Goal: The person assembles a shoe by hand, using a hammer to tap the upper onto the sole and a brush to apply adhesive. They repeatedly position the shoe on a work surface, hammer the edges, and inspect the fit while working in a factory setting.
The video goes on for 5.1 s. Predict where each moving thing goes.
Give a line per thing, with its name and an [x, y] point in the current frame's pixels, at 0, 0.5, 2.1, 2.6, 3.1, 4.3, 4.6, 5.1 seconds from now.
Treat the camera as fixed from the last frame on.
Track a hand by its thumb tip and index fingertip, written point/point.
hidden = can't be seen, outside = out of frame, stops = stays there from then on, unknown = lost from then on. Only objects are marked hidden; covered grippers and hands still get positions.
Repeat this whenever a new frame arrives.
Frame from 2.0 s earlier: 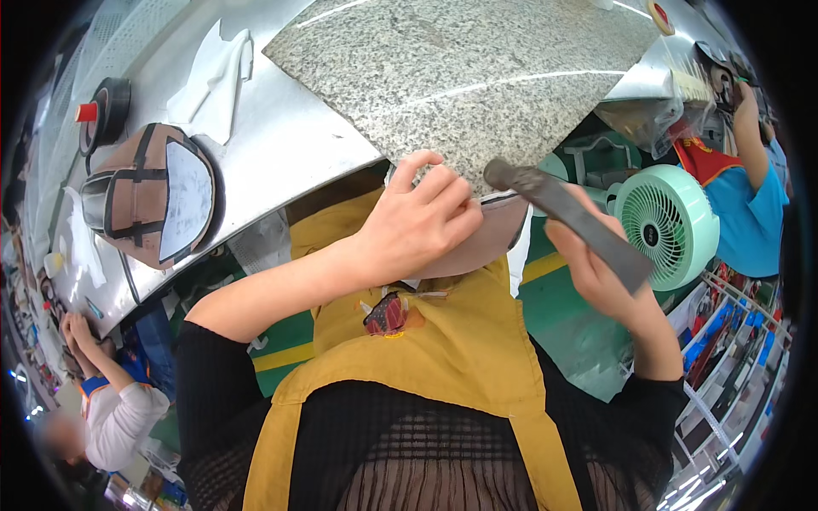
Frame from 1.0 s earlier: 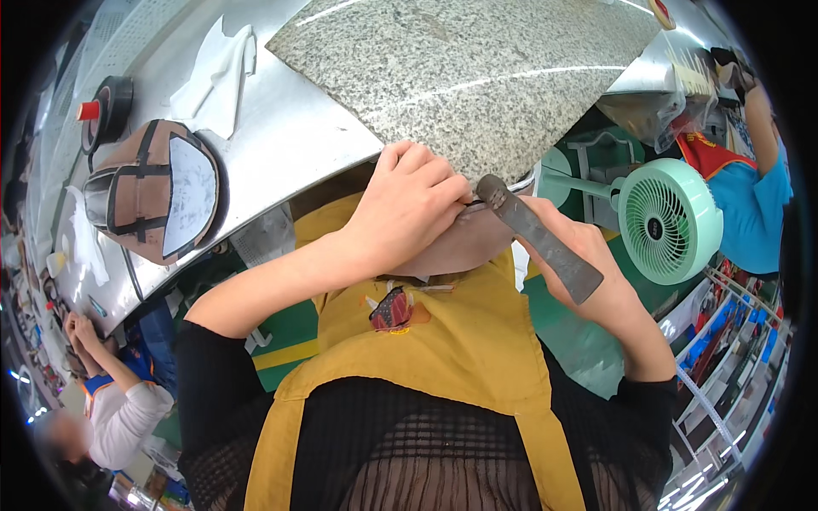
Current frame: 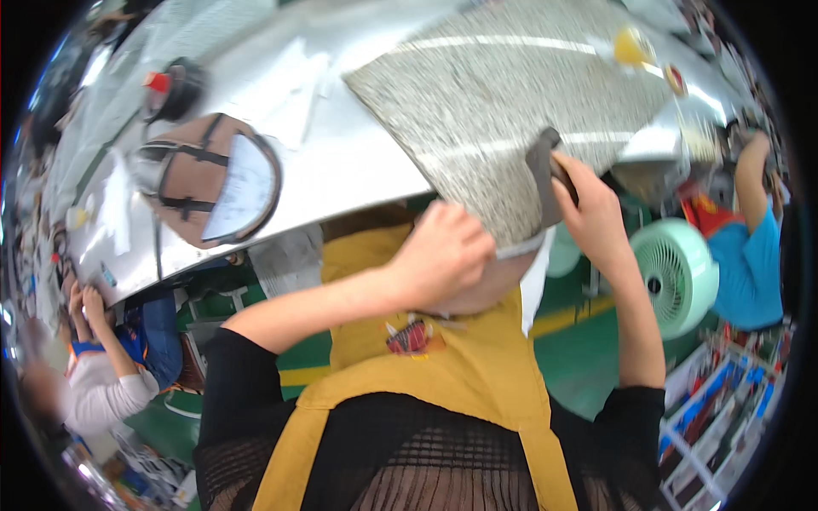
hammer with wooden handle: [550, 176] [545, 139] [545, 139] [547, 140] [595, 227] [579, 247] [569, 257] [552, 268]
brown shoe upper with black straps: [479, 281] [434, 296] [478, 268] [471, 268] [471, 271] [462, 268] stops
left hand: [477, 258]/[474, 255] [464, 277]/[470, 260] [498, 226]/[493, 221] [487, 236]/[507, 232] [482, 241]/[505, 234] [471, 240]/[490, 231] [472, 237]/[489, 229] [460, 238]/[480, 228]
right hand: [552, 181]/[554, 155] [481, 290]/[484, 264] [535, 239]/[542, 232] [546, 150]/[551, 131] [573, 246]/[565, 224] [552, 253]/[547, 234] [537, 275]/[541, 234] [536, 266]/[531, 240]

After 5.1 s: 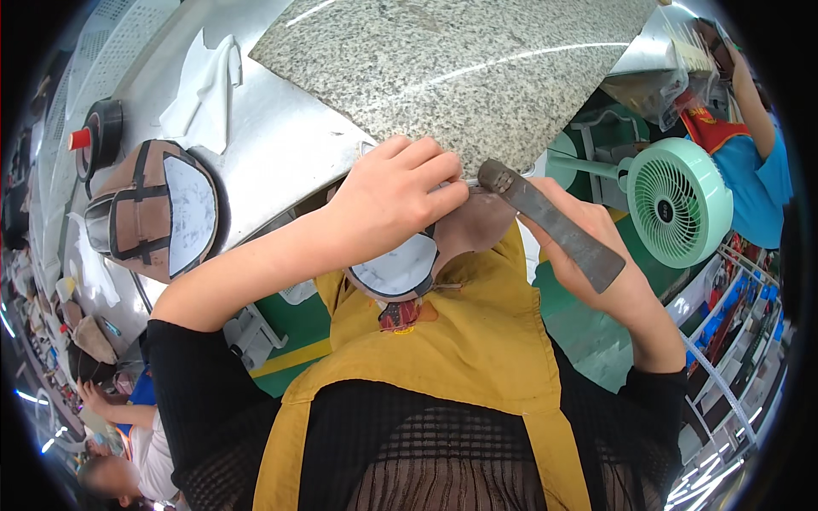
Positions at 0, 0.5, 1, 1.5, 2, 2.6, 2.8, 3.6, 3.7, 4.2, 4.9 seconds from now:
hammer with wooden handle: [550, 224] [551, 217] [539, 220] [562, 195] [522, 214] [573, 148] [539, 77] [546, 77] stops
brown shoe upper with black straps: [437, 239] [438, 236] [434, 234] [437, 232] [438, 230] [445, 233] [419, 261] hidden hidden hidden hidden
left hand: [431, 201]/[453, 185] [436, 201]/[453, 182] [425, 199]/[445, 186] [422, 204]/[439, 192] [432, 199]/[435, 192] [436, 210]/[441, 200] [396, 256]/[385, 249] unknown
right hand: [529, 222]/[517, 192] [523, 234]/[511, 188] [520, 230]/[508, 189] [521, 222]/[512, 180] [507, 214]/[490, 192] [542, 154]/[538, 142] [526, 93]/[535, 66] [606, 144]/[616, 121] [623, 148]/[632, 128] [758, 294]/[766, 248] [504, 128]/[490, 101]

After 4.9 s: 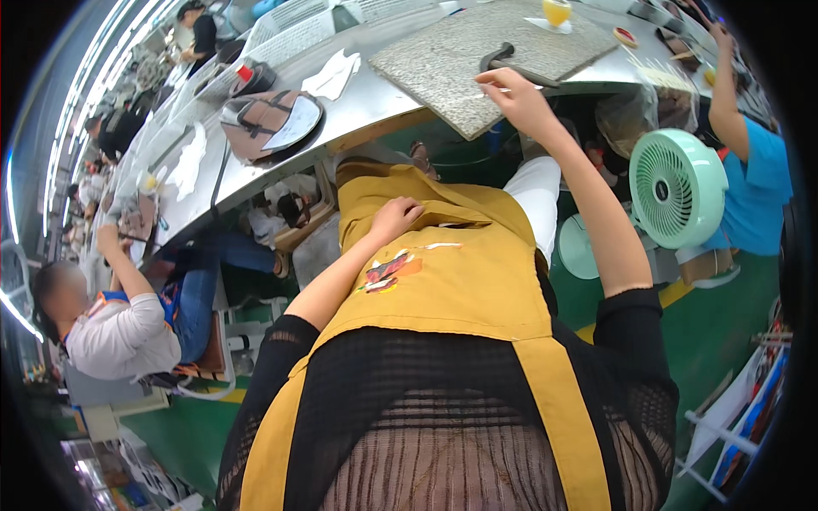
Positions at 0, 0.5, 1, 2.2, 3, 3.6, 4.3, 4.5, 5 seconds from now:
left hand: [422, 209]/[418, 208] [420, 209]/[416, 207] [420, 209]/[415, 208] [421, 210]/[417, 209] [419, 210]/[415, 209] [420, 211]/[415, 210] [422, 220]/[419, 217] [421, 230]/[421, 224] [399, 138]/[405, 140]
right hand: [485, 87]/[479, 79] [477, 106]/[475, 88] [477, 107]/[476, 91] [478, 109]/[476, 95] unknown

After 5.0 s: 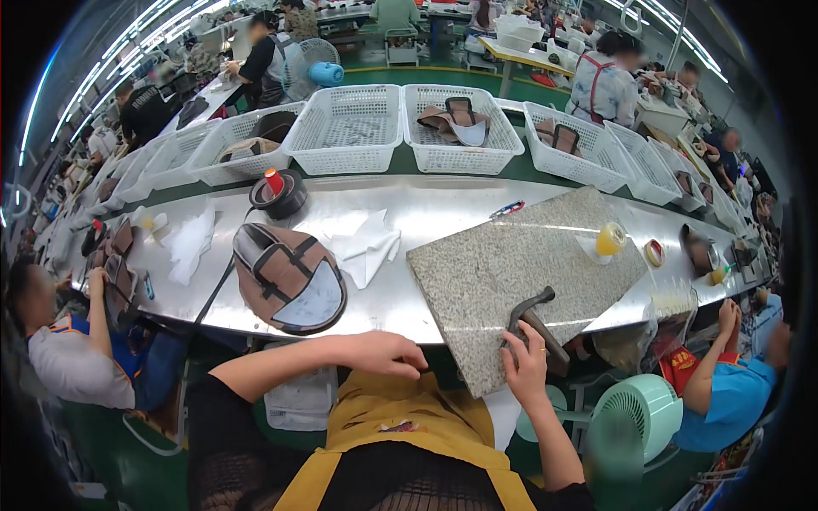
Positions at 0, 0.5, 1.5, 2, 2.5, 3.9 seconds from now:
brown shoe upper with black straps: [261, 135] [261, 135] [267, 136] [278, 128] [353, 105] [447, 295]
left hand: [414, 378]/[418, 367] [234, 241]/[224, 242] [252, 154]/[248, 147] [249, 119]/[248, 117] [318, 91]/[324, 81] [428, 231]/[430, 214]
right hand: [510, 350]/[511, 334] [532, 317]/[537, 297] [532, 324]/[541, 305] [531, 336]/[540, 316] [516, 320]/[526, 300] [495, 229]/[490, 220]

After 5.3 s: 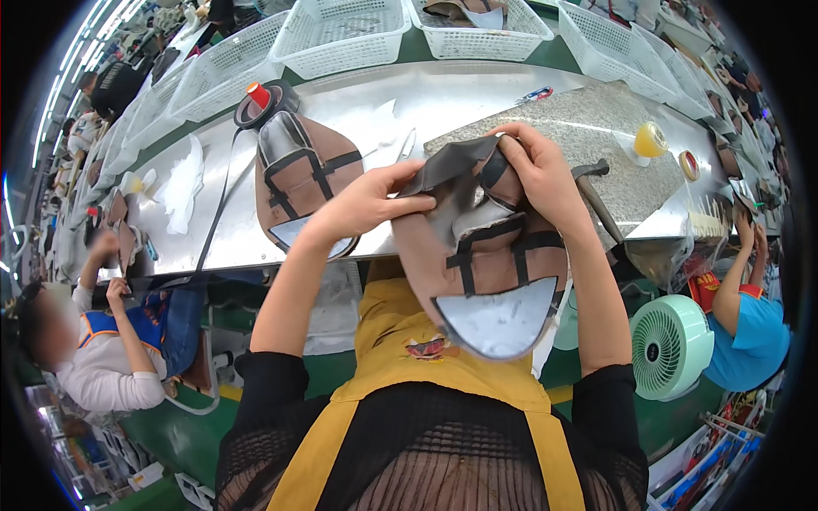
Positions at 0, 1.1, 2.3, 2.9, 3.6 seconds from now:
brown shoe upper with black straps: [483, 249] [469, 271] [467, 229] [476, 233] [479, 227]
left hand: [432, 201]/[440, 165] [397, 234]/[410, 223] [383, 203]/[412, 202] [415, 221]/[430, 197] [419, 211]/[433, 193]
right hand: [499, 141]/[488, 138] [519, 214]/[514, 208] [545, 161]/[521, 161] [523, 164]/[509, 163] [518, 157]/[516, 142]

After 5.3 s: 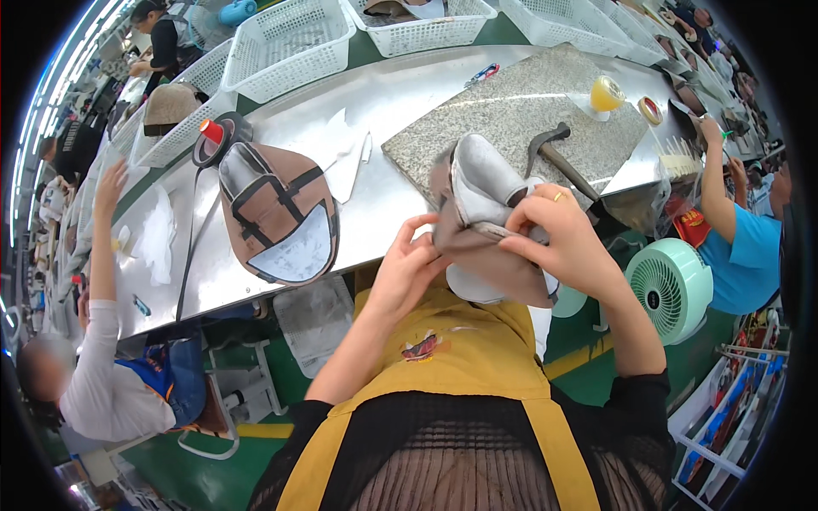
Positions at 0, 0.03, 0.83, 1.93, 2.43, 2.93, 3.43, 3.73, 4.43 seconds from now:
hammer with wooden handle: [556, 156] [556, 156] [556, 156] [556, 156] [556, 156] [556, 156] [552, 154] [568, 165] [571, 274]
brown shoe upper with black straps: [492, 227] [497, 230] [528, 299] [565, 345] [481, 317] [519, 286] [522, 285] [524, 288] [515, 288]
left hand: [431, 247]/[431, 216] [433, 253]/[433, 222] [474, 265]/[475, 259] [568, 323]/[566, 324] [477, 291]/[474, 288] [510, 258]/[511, 250] [515, 260]/[524, 254] [514, 269]/[526, 261] [508, 264]/[515, 258]
right hand: [509, 247]/[521, 235] [513, 248]/[525, 235] [575, 293]/[575, 273] [604, 316]/[604, 318] [515, 301]/[519, 294] [542, 261]/[546, 257] [559, 182]/[568, 162] [567, 171]/[564, 162] [563, 285]/[557, 258]

